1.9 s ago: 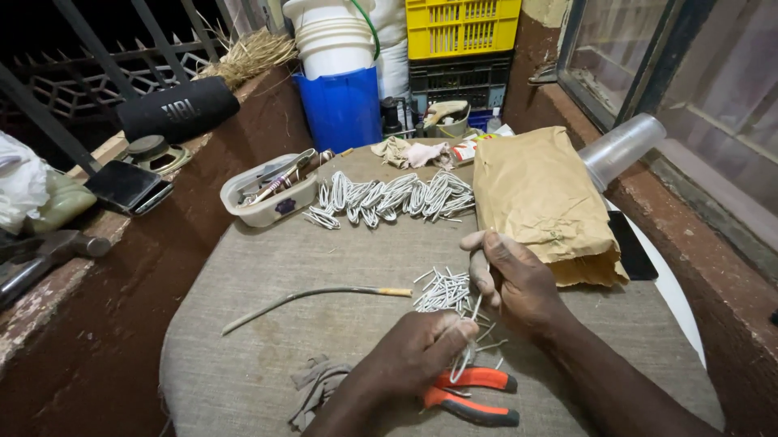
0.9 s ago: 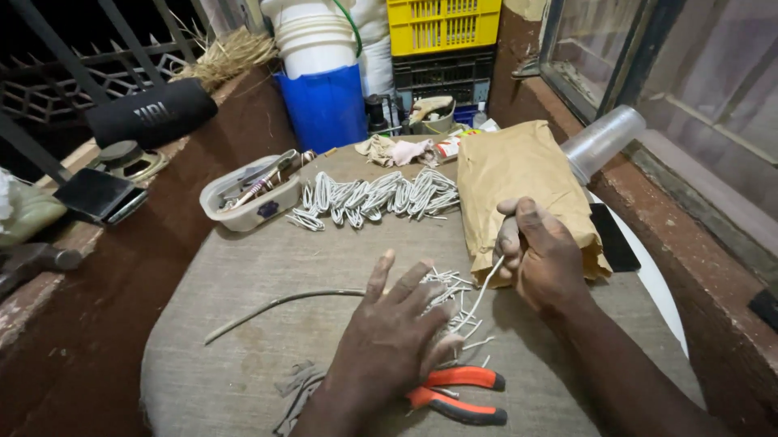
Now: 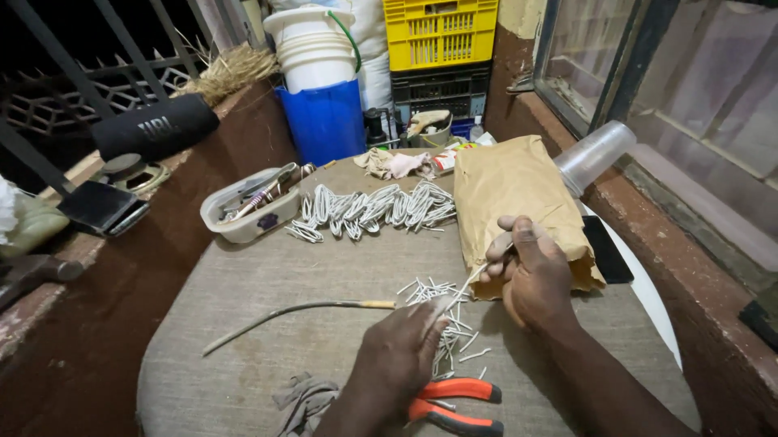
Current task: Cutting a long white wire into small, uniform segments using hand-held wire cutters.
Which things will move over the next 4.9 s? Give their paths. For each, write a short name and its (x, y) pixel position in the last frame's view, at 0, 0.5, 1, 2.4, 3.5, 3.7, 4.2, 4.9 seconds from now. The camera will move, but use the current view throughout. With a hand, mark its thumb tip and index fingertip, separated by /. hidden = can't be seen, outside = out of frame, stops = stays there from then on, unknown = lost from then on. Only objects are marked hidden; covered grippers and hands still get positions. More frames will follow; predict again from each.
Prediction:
orange-handled wire cutters: (445, 403) (445, 403) (445, 403) (445, 403) (426, 396) (429, 385) (455, 265) (454, 256)
long white wire: (463, 289) (456, 283) (443, 272) (391, 266) (376, 262) (373, 266) (379, 260) (391, 240)
left hand: (443, 324)/(447, 301) (431, 317)/(427, 293) (412, 310)/(410, 291) (406, 299)/(395, 274) (373, 291)/(381, 255) (367, 293)/(386, 280) (369, 290)/(384, 264) (398, 239)/(391, 236)
right hand: (525, 220)/(501, 225) (526, 222)/(502, 225) (489, 234)/(461, 232) (518, 242)/(414, 249) outside/(460, 388) (451, 400)/(453, 387) (464, 282)/(452, 304) (439, 276)/(434, 280)

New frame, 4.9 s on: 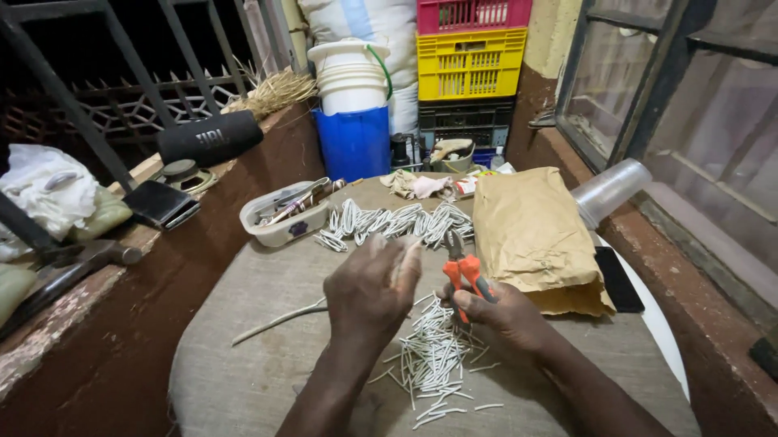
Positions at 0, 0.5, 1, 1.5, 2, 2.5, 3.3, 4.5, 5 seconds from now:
orange-handled wire cutters: (464, 272) (448, 288) (444, 291) (458, 290) (455, 297) (459, 296) (452, 299) (459, 303) (448, 304)
long white wire: (408, 251) (408, 265) (412, 277) (421, 278) (421, 271) (425, 270) (429, 277) (425, 273) (425, 280)
left hand: (415, 250)/(409, 248) (409, 273)/(403, 271) (416, 285)/(411, 284) (415, 288)/(416, 279) (415, 280)/(413, 283) (417, 282)/(419, 286) (423, 286)/(423, 292) (419, 286)/(425, 294) (423, 291)/(426, 298)
right hand: (449, 288)/(444, 293) (441, 311)/(435, 303) (439, 314)/(439, 301) (441, 309)/(447, 310) (442, 319)/(450, 328) (444, 315)/(443, 292) (440, 317)/(438, 293) (451, 327)/(448, 299) (432, 322)/(438, 322)

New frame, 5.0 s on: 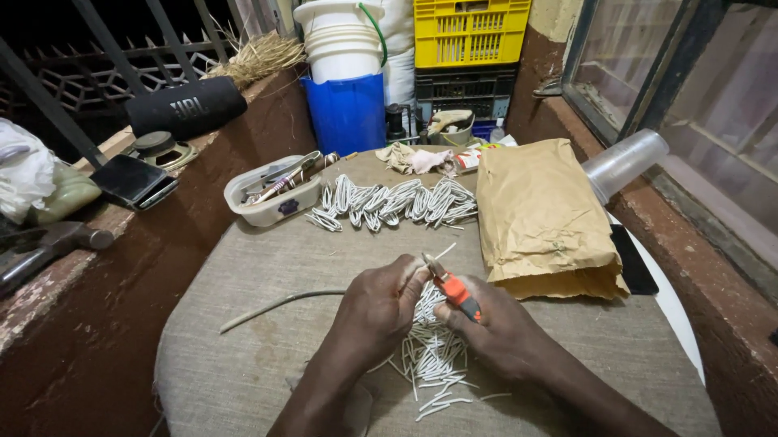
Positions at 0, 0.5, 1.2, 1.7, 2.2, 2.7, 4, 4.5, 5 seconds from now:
orange-handled wire cutters: (452, 288) (452, 286) (462, 282) (459, 288) (458, 284) (457, 284) (468, 277) (466, 287) (464, 291)
left hand: (426, 276)/(429, 282) (422, 275)/(421, 278) (410, 270)/(433, 254) (422, 277)/(436, 292) (425, 274)/(446, 282) (411, 264)/(422, 280) (421, 271)/(414, 295) (423, 271)/(422, 293) (423, 269)/(438, 279)
right hand: (435, 307)/(440, 306) (435, 306)/(452, 325) (458, 304)/(455, 308) (444, 306)/(447, 286) (440, 302)/(446, 298) (441, 302)/(449, 325) (445, 291)/(445, 281) (448, 306)/(443, 329) (455, 304)/(446, 288)

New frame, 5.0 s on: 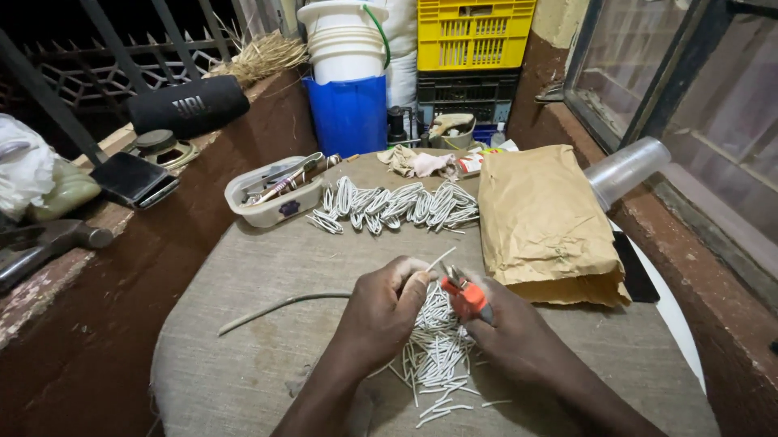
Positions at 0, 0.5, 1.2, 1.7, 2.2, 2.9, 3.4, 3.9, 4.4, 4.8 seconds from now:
orange-handled wire cutters: (466, 295) (470, 296) (462, 303) (472, 325) (452, 347) (468, 368) (471, 364) (480, 358) (475, 393) (475, 393)
long white wire: (435, 262) (445, 278) (441, 279) (439, 291) hidden hidden hidden hidden hidden hidden
folded long white wire: hidden hidden hidden hidden hidden hidden hidden (394, 194) (416, 273) (411, 279)
left hand: (425, 273)/(440, 283) (439, 286)/(450, 295) (436, 289)/(426, 303) (440, 297)/(419, 323) (428, 307)/(456, 290) (398, 273)/(411, 266) (405, 203)/(392, 197) (392, 184)/(391, 201) (409, 263)/(419, 274) (402, 246)/(410, 266)
right hand: (456, 309)/(448, 292) (455, 312)/(447, 290) (434, 316)/(447, 322) (464, 342)/(450, 372) (452, 371)/(433, 420) (442, 387)/(450, 424) (440, 394)/(467, 400) (437, 392)/(442, 400) (454, 300)/(455, 305) (429, 279)/(417, 268)

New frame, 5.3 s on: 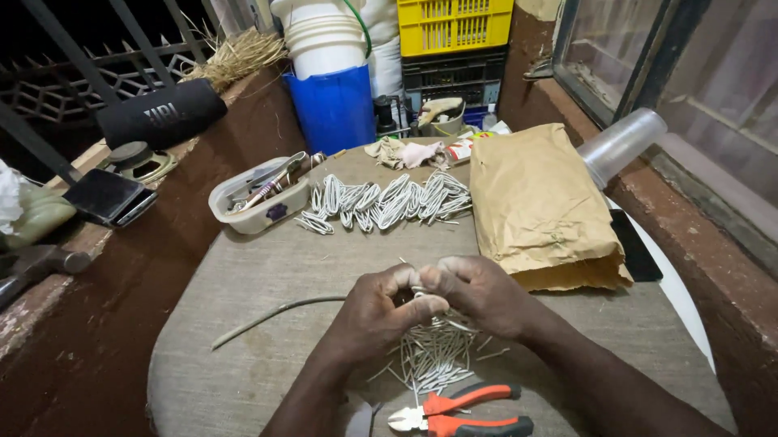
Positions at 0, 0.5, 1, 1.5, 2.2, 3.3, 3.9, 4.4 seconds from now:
folded long white wire: (422, 297) (451, 283) (474, 322) (473, 303) (474, 306) (416, 300) (494, 330) (447, 326)
left hand: (444, 305)/(439, 300) (428, 278)/(438, 277) (499, 339)/(461, 311) (489, 294)/(483, 323) (495, 295)/(455, 281) (398, 250)/(407, 277) (482, 344)/(453, 346) (385, 254)/(391, 243)
right hand: (426, 275)/(445, 303) (484, 220)/(476, 251) (464, 227)/(482, 274) (578, 189)/(545, 250) (568, 204)/(527, 259) (526, 210)/(504, 263) (512, 211)/(504, 262) (567, 194)/(531, 238)

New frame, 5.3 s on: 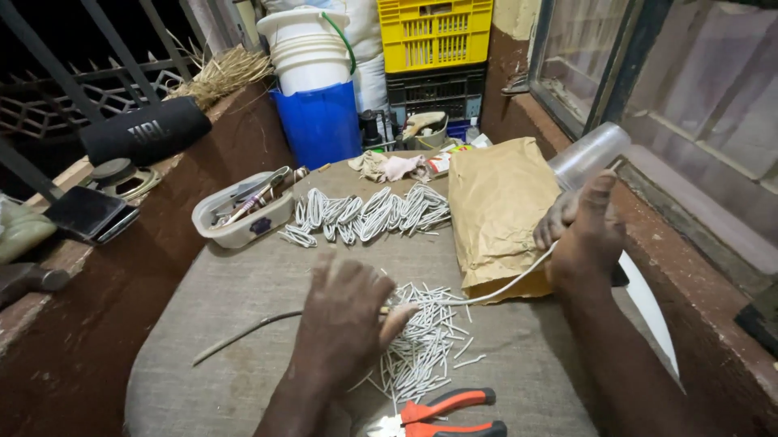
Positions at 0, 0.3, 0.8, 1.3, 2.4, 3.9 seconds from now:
folded long white wire: (480, 299) (501, 288) (491, 262) (488, 270) (510, 274) (475, 282)
left hand: (416, 313)/(390, 299) (449, 320)/(409, 314) (448, 314)/(433, 319) (461, 331)/(453, 324) (437, 344)/(441, 319) (461, 337)/(450, 336)
right hand: (609, 175)/(568, 219) (650, 169)/(604, 209) (526, 198)/(480, 225) (500, 202)/(484, 240) (577, 175)/(546, 208) (467, 217)/(489, 260)

